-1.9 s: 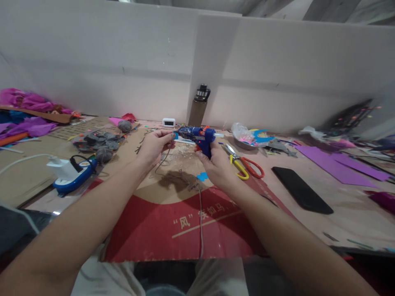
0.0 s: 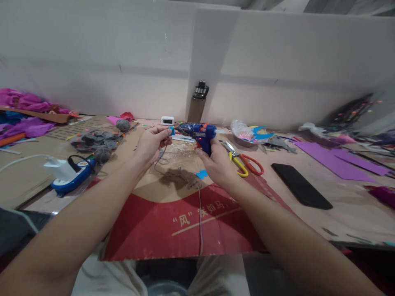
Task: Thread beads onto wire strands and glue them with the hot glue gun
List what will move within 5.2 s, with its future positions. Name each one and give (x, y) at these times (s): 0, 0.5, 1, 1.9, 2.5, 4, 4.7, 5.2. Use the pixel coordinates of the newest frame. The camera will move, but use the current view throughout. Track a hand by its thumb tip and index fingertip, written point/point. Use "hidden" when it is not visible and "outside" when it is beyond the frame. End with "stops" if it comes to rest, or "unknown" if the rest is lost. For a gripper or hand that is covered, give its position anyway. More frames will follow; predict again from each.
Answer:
blue hot glue gun: (202, 132) (203, 132) (206, 141) (217, 157) stops
small blue cone on a stem: (172, 131) (173, 132) (172, 132) (179, 137) (181, 138) (185, 140) (180, 140) (168, 129)
gray yarn strand: (185, 181) (186, 181) (180, 177) (185, 173) (188, 177) (193, 174) (191, 178) (184, 173)
left hand: (174, 130)/(171, 132) (175, 132)/(172, 133) (174, 131)/(172, 132) (178, 137)/(179, 136) (182, 137)/(182, 138) (184, 136)/(187, 138) (179, 137)/(180, 140) (167, 126)/(167, 128)
right hand: (198, 149)/(198, 141) (198, 148)/(198, 139) (202, 151)/(204, 147) (182, 136)/(184, 138) (186, 136)/(187, 140) (190, 136)/(188, 140) (185, 141)/(187, 141) (178, 146)/(178, 151)

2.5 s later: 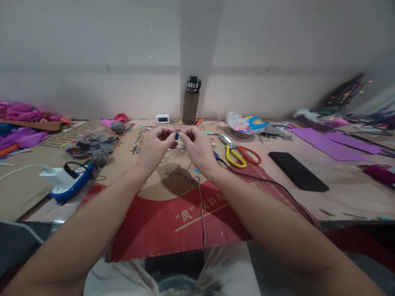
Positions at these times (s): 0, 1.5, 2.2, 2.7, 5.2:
small blue cone on a stem: (177, 136) (180, 137) (175, 138) (163, 128) (160, 129)
gray yarn strand: (186, 173) (191, 170) (189, 174) (183, 170) (169, 165)
left hand: (177, 134)/(177, 135) (179, 134)/(182, 135) (174, 135)/(175, 138) (161, 125)/(161, 126) (158, 127)/(156, 130)
right hand: (181, 133)/(182, 137) (185, 133)/(184, 137) (181, 138)/(182, 138) (174, 143)/(174, 149) (169, 149)/(172, 153)

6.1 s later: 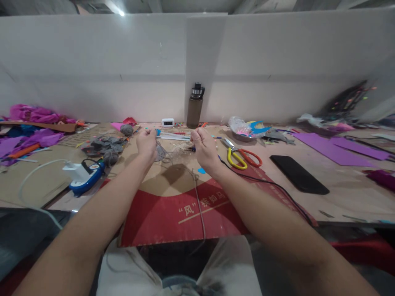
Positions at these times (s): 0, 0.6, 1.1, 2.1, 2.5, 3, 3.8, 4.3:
blue hot glue gun: (212, 148) (212, 148) (212, 148) (206, 130) (204, 125) (192, 128) (189, 130) (190, 131)
small blue cone on a stem: (174, 134) (180, 136) (165, 128) (165, 131) stops
gray yarn strand: (176, 154) (178, 164) (163, 159) (175, 169) (174, 169) (178, 165) stops
right hand: (192, 131)/(193, 143) (176, 146)/(182, 136) (159, 175)/(166, 178) unknown

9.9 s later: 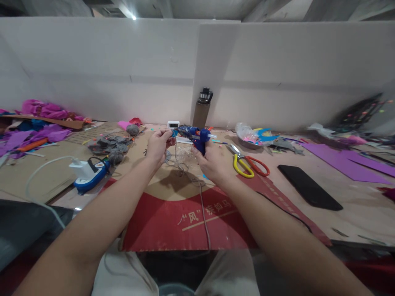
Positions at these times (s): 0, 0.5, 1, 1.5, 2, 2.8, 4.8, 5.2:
blue hot glue gun: (198, 136) (197, 136) (198, 136) (197, 136) (198, 136) (197, 137) (209, 148) (206, 156)
left hand: (173, 131)/(171, 133) (174, 132)/(172, 134) (175, 132)/(173, 134) (175, 132)/(172, 134) (172, 131)/(170, 133) (174, 131)/(172, 133) (178, 133)/(180, 133) (179, 135)/(180, 136)
right hand: (193, 147)/(194, 141) (193, 148)/(194, 141) (193, 148)/(194, 142) (194, 148)/(195, 142) (195, 147)/(195, 141) (193, 148)/(193, 141) (210, 144)/(212, 148) (208, 153)/(213, 156)

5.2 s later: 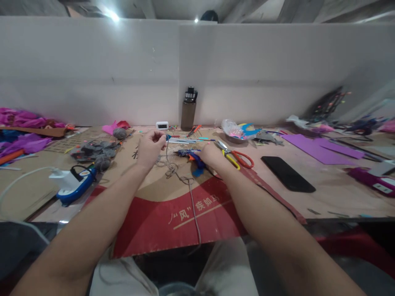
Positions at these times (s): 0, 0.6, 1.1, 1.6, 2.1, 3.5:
small blue cone on a stem: (168, 136) (176, 141) (177, 142) (178, 143) (180, 142) (183, 143)
left hand: (165, 137)/(166, 138) (171, 141)/(172, 140) (176, 140)/(176, 138) (177, 141)/(176, 141) (178, 141)/(179, 139) (180, 140)/(182, 142)
right hand: (196, 152)/(202, 154) (175, 144)/(182, 141) (182, 141)/(183, 146) (184, 139)/(186, 144) (185, 139)/(185, 143) (189, 140)/(191, 145)

